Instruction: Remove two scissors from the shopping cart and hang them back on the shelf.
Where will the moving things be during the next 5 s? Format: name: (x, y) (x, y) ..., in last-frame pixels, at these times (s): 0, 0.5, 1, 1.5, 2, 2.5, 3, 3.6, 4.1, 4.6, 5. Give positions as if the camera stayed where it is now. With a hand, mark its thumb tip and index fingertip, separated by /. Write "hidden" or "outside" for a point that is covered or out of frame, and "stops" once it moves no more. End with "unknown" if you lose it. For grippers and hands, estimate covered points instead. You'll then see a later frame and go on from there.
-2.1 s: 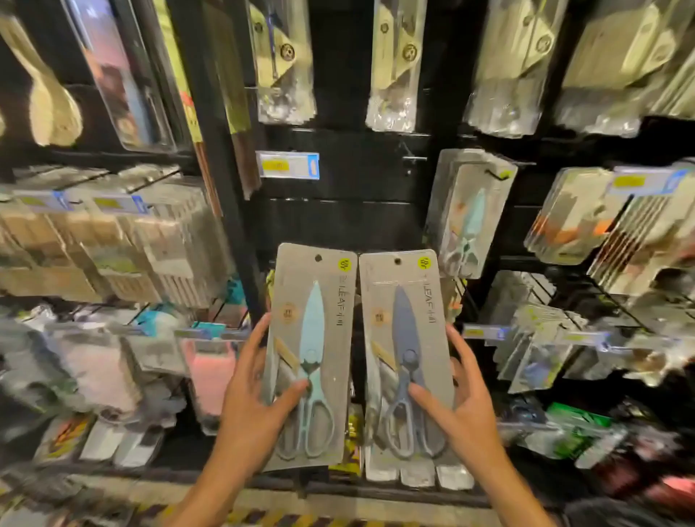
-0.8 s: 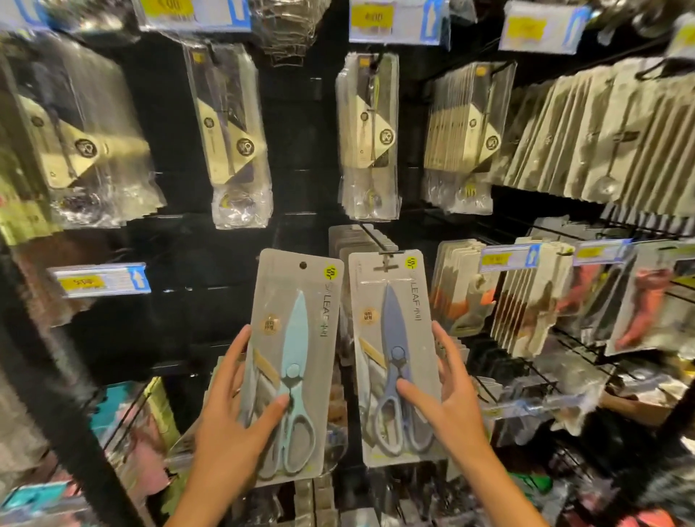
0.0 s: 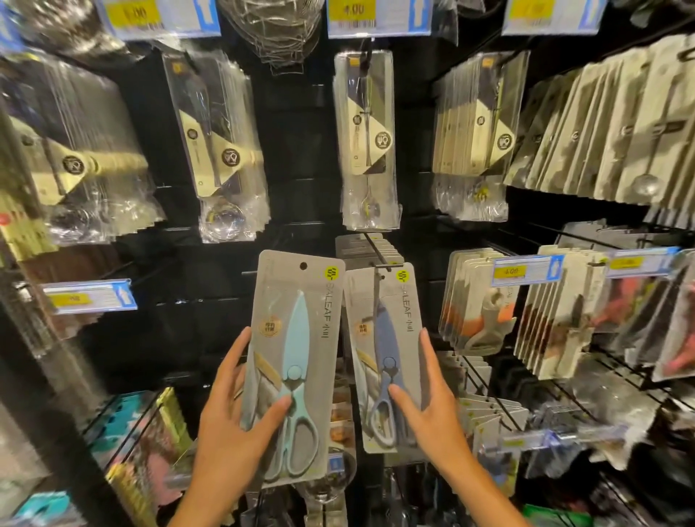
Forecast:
packaged light teal scissors: (294, 366) (294, 357) (305, 362) (340, 380) (373, 381) (392, 373) (382, 339) (376, 316) (378, 324) hidden hidden
packaged dark blue-bladed scissors: (387, 356) (382, 322) (405, 332) (405, 332) hidden hidden hidden hidden hidden hidden hidden
left hand: (294, 399)/(252, 330) (296, 389)/(251, 319) (305, 397)/(261, 328) (341, 416)/(297, 340) (375, 418)/(334, 331) (394, 404)/(348, 321) (376, 373)/(347, 313) (371, 346)/(340, 295) (305, 421)/(303, 375) outside unknown
right hand: (392, 381)/(425, 328) (377, 345)/(414, 303) (380, 360)/(399, 317) (372, 387)/(389, 324) (404, 388)/(419, 331) (424, 365)/(429, 316) (392, 363)/(416, 303) (373, 344)/(413, 289) (373, 401)/(368, 362) outside outside

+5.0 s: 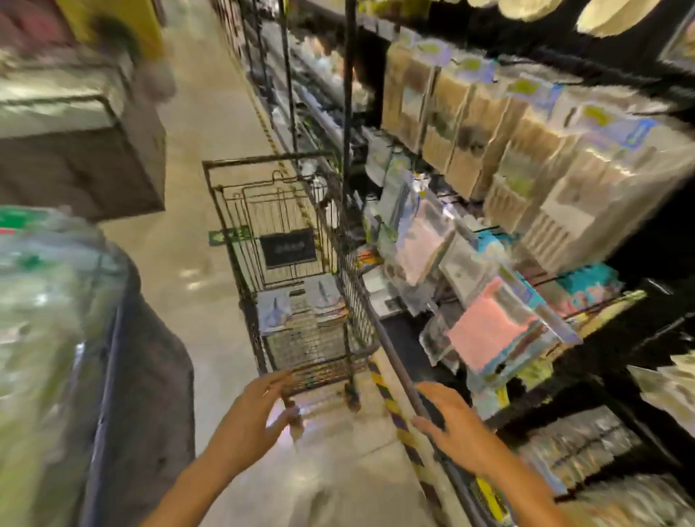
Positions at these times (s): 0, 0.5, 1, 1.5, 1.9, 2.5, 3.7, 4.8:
packaged blue-handled steel scissors: (324, 296) (324, 296) (324, 296) (324, 296) (324, 296) (321, 293) (287, 290) (276, 275)
left hand: (292, 412)/(294, 382) (268, 359)/(267, 337) (284, 312)/(281, 292) (281, 289)/(281, 274) (295, 309)/(289, 299) (295, 312)/(292, 299) (283, 300)/(275, 278) (271, 282)/(264, 260)
right hand: (410, 416)/(408, 387) (353, 333)/(345, 315) (334, 295)/(328, 285) (324, 285)/(324, 278) (327, 296)/(331, 291) (321, 305)/(331, 282) (317, 299)/(331, 289) (312, 294)/(324, 293)

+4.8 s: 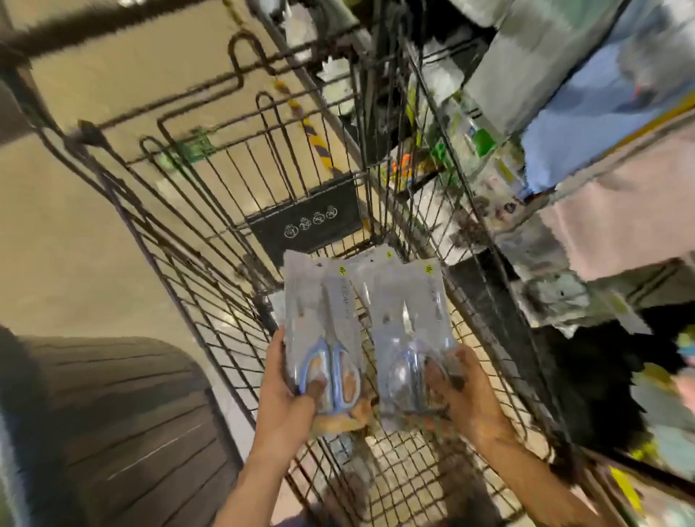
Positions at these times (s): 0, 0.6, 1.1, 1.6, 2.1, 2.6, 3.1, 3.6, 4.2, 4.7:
packaged blue-handled steel scissors: (324, 343) outside hidden hidden hidden hidden hidden hidden hidden hidden
left hand: (322, 377)/(288, 322) outside unknown
right hand: (417, 376)/(433, 353) outside unknown

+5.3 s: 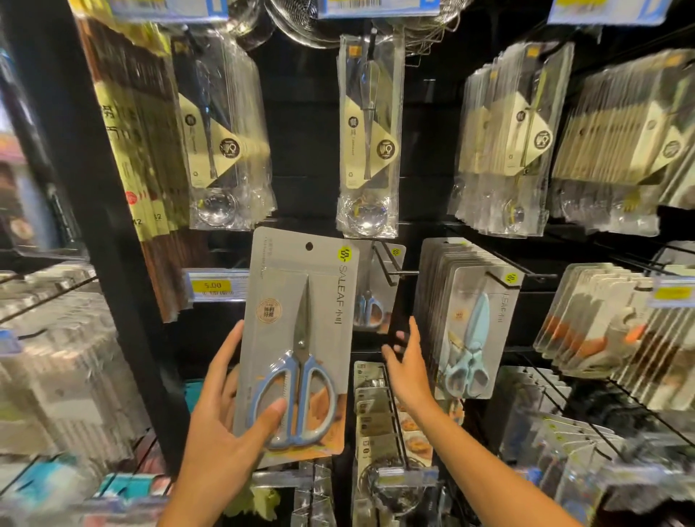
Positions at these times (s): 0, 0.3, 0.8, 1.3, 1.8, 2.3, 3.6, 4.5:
packaged blue-handled steel scissors: (299, 348) (314, 357) (352, 379) (395, 368) (386, 355) (370, 316) (369, 296) (369, 296)
left hand: (291, 405)/(248, 325) (299, 425)/(258, 348) (317, 445)/(290, 369) (365, 429)/(339, 351) (369, 407)/(339, 339) (372, 345)/(356, 291) outside/(334, 486) outside
right hand: (384, 345)/(411, 315) (367, 371)/(369, 333) (399, 407)/(406, 354) (444, 394)/(449, 346) (412, 383)/(428, 333) (384, 332)/(409, 293) outside/(385, 487) outside

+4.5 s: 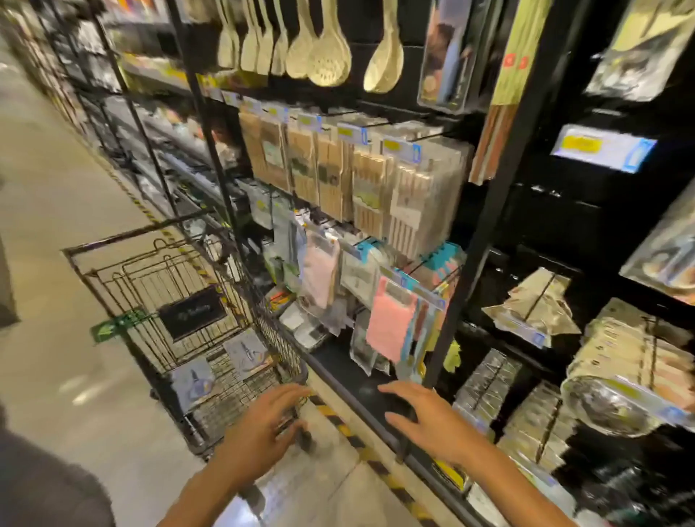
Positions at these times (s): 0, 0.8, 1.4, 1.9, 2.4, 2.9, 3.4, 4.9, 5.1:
packaged blue-handled steel scissors: (247, 352) (247, 352) (247, 352) (247, 352) (246, 351) (232, 351) (208, 365) (168, 298) (177, 287)
packaged blue-handled steel scissors: hidden hidden hidden hidden hidden (224, 322) (233, 335) (220, 289) (233, 285)
left hand: (305, 424)/(312, 392) (166, 391)/(167, 370) (203, 364)/(199, 356) (217, 377)/(215, 373) (220, 381)/(220, 374) (221, 361)/(212, 355) (203, 368)/(191, 359) (158, 303)/(148, 278) (169, 291)/(156, 264)
right hand: (388, 414)/(380, 386) (237, 357)/(235, 345) (248, 336)/(248, 331) (247, 355)/(257, 351) (243, 360)/(260, 346) (237, 352)/(243, 341) (237, 353)/(250, 344) (232, 316)/(254, 292) (243, 317)/(268, 288)

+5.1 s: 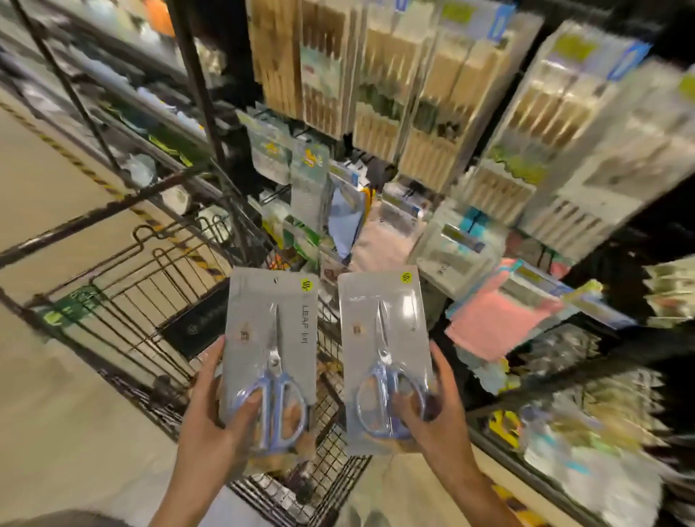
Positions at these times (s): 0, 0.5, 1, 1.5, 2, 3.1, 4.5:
packaged blue-handled steel scissors: (271, 367) (561, 425) outside outside outside outside outside
packaged blue-handled steel scissors: (387, 360) outside outside outside outside outside outside
left hand: (270, 387)/(229, 338) (544, 460)/(537, 380) outside outside outside outside outside
right hand: (398, 402)/(427, 346) outside outside outside outside outside outside

